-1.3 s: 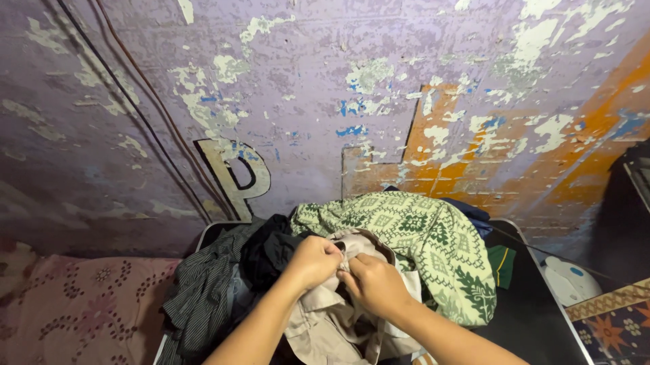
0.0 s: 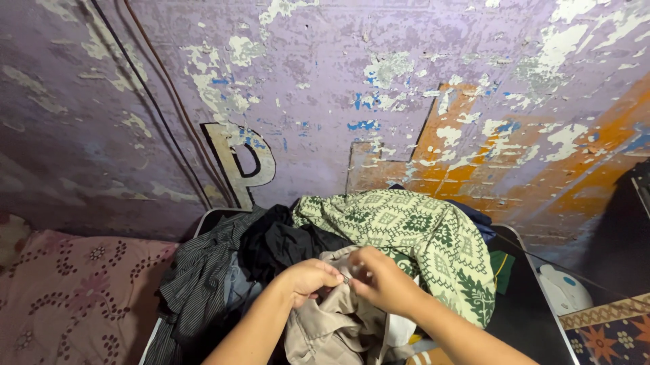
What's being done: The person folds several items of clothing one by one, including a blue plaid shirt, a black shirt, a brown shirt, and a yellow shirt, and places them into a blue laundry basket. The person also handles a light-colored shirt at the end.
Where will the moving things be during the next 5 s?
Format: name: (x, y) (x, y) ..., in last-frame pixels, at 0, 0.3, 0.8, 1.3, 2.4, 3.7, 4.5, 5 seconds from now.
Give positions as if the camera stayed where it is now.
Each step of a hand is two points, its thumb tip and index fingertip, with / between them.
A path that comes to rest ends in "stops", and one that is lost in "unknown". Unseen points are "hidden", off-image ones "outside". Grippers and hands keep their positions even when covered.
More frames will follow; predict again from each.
beige garment: (335, 319) (341, 316) (354, 279) (348, 301) (337, 266) (304, 303) (314, 318) (313, 314)
left hand: (342, 280)/(341, 280) (346, 273)/(349, 277) (346, 243)/(347, 240) (350, 257)/(354, 249) (319, 249)/(303, 206) (293, 246)/(306, 226) (322, 248)/(331, 253) (324, 244)/(330, 252)
right hand: (352, 281)/(351, 276) (352, 275)/(356, 272) (353, 227)/(359, 226) (357, 251)/(365, 251) (391, 201)/(390, 203) (347, 232)/(343, 230) (336, 246)/(341, 248) (336, 246)/(341, 246)

